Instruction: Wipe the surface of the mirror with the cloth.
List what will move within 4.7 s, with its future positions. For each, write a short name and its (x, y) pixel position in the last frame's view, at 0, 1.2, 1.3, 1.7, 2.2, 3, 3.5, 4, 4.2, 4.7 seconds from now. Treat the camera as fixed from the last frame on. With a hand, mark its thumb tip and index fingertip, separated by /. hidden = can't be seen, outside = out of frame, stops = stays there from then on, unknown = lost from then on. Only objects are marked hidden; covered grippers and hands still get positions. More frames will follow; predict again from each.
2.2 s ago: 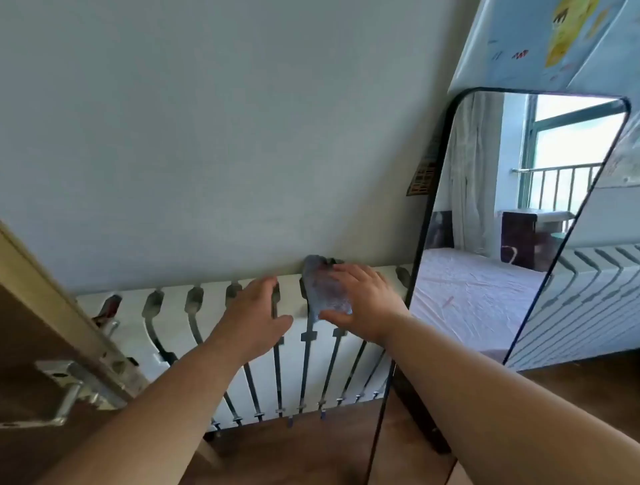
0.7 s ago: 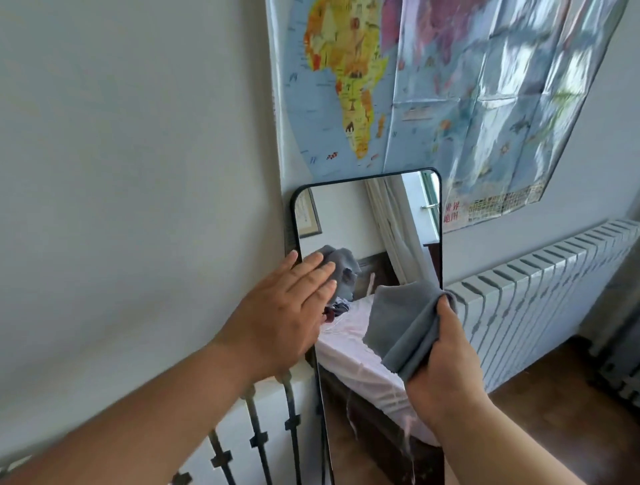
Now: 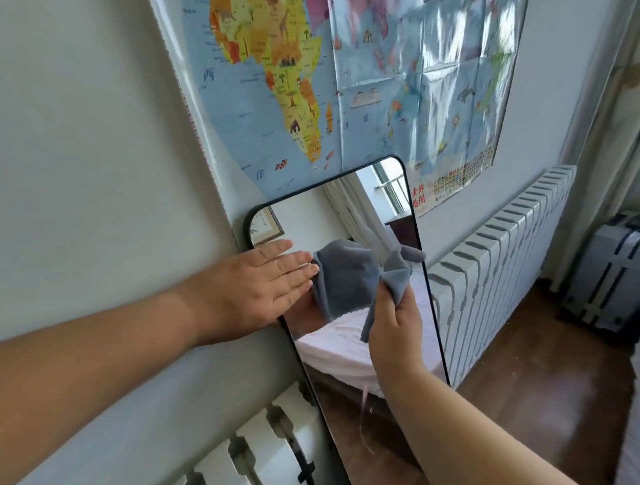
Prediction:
grey-blue cloth: (394, 280) (371, 293) (360, 251) (408, 333) (394, 220) (409, 339) (412, 329) (393, 325) (387, 385) (384, 416)
left hand: (287, 292)/(308, 267) (298, 327)/(311, 264) (298, 326)/(309, 265) (301, 328)/(309, 266) (308, 326)/(308, 265) (335, 334)/(342, 279) (332, 330)/(344, 277) (330, 317)/(339, 276) (337, 348)/(350, 310) (345, 356)/(352, 318)
right hand: (384, 283)/(376, 279) (346, 326)/(360, 286) (339, 280)/(349, 240) (389, 346)/(415, 321) (370, 246)/(390, 214) (393, 342)/(417, 327) (390, 336)/(417, 319) (372, 352)/(396, 319) (365, 400)/(388, 372) (361, 434)/(386, 405)

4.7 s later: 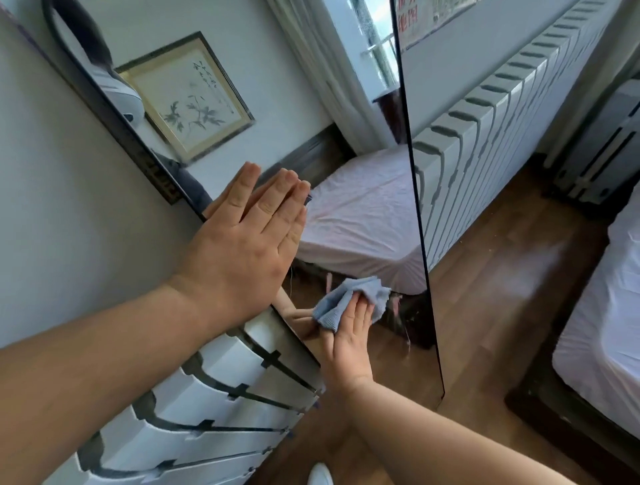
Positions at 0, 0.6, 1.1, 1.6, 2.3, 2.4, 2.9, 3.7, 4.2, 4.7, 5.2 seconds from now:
grey-blue cloth: (353, 302) (344, 300) (349, 309) (379, 279) (396, 283) (391, 240) (393, 286) (376, 266) (394, 310) (396, 321) (394, 336)
left hand: (290, 245)/(303, 197) (289, 245)/(303, 197) (288, 248)/(304, 198) (320, 244)/(333, 197) (317, 259)/(336, 215) (316, 257)/(334, 215) (318, 258)/(336, 213) (329, 261)/(351, 217) (328, 316)/(333, 284) (323, 325)/(335, 297) (324, 335)/(345, 314)
right hand: (327, 321)/(356, 291) (320, 333)/(343, 289) (328, 334)/(353, 296) (357, 294)/(386, 268) (378, 285)/(402, 267) (366, 254)/(393, 224) (376, 285)/(399, 269) (362, 273)/(386, 247) (412, 285)/(399, 289) (398, 313)/(399, 292) (381, 342)/(395, 321)

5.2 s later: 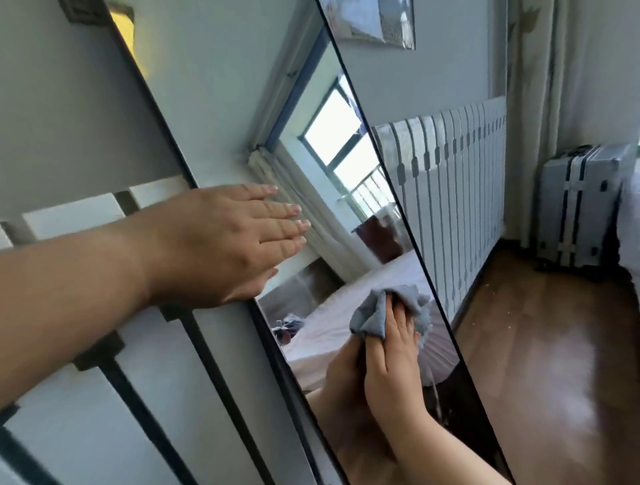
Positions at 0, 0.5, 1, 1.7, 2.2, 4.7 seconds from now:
grey-blue cloth: (392, 312) (424, 354) (412, 323) (424, 357) (422, 392) (414, 438)
left hand: (271, 264)/(300, 233) (278, 281)/(299, 251) (282, 282)/(293, 255) (291, 278)/(287, 259) (351, 403)/(355, 366) (359, 423)/(361, 375)
right hand: (375, 328)/(387, 288) (407, 356)/(420, 323) (390, 328)/(404, 293) (409, 368)/(422, 334) (412, 418)/(415, 374) outside/(401, 435)

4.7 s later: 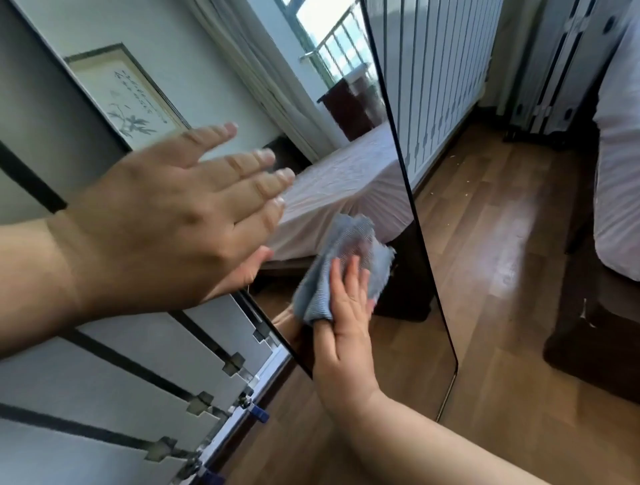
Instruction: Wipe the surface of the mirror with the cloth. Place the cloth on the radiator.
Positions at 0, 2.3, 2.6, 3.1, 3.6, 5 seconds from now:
grey-blue cloth: (345, 265) (377, 294) (405, 248) hidden hidden hidden
left hand: (268, 239)/(275, 189) (338, 300)/(341, 291) (223, 207)/(221, 166) unknown
right hand: (317, 316)/(329, 261) (364, 305)/(363, 282) (454, 206)/(402, 209) unknown

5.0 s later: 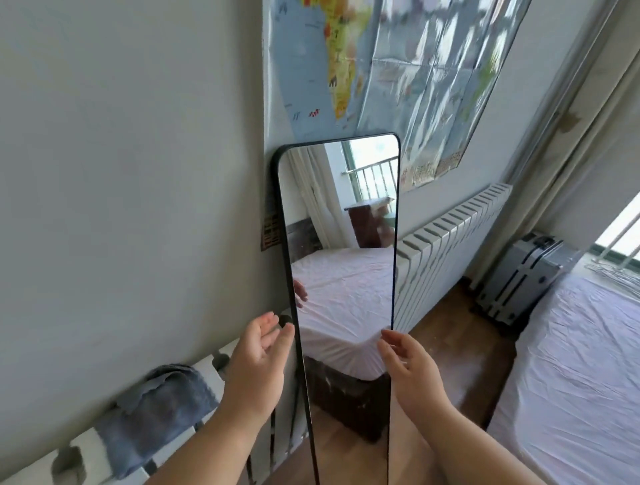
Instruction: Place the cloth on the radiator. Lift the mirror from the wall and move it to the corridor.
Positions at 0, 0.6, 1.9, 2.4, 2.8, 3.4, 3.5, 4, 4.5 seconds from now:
black-framed full-length mirror: (343, 305) (357, 298) (354, 293) outside hidden hidden hidden hidden hidden
left hand: (292, 319)/(277, 310) (299, 303)/(298, 302) (313, 341)/(320, 346) outside unknown
right hand: (379, 342)/(381, 331) (418, 244)/(407, 256) (400, 230)/(386, 251) (289, 308)/(273, 328) outside unknown

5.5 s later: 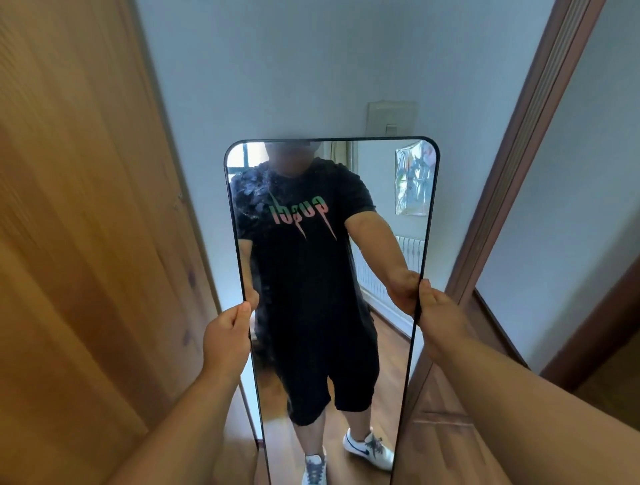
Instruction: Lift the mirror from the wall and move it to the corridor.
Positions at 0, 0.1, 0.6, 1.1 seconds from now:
left hand: (243, 302)/(252, 302) (242, 301)/(251, 302) (246, 292)/(259, 300) (257, 286)/(260, 282)
right hand: (417, 280)/(410, 293) (415, 281)/(407, 293) (413, 258)/(398, 281) (410, 260)/(402, 278)

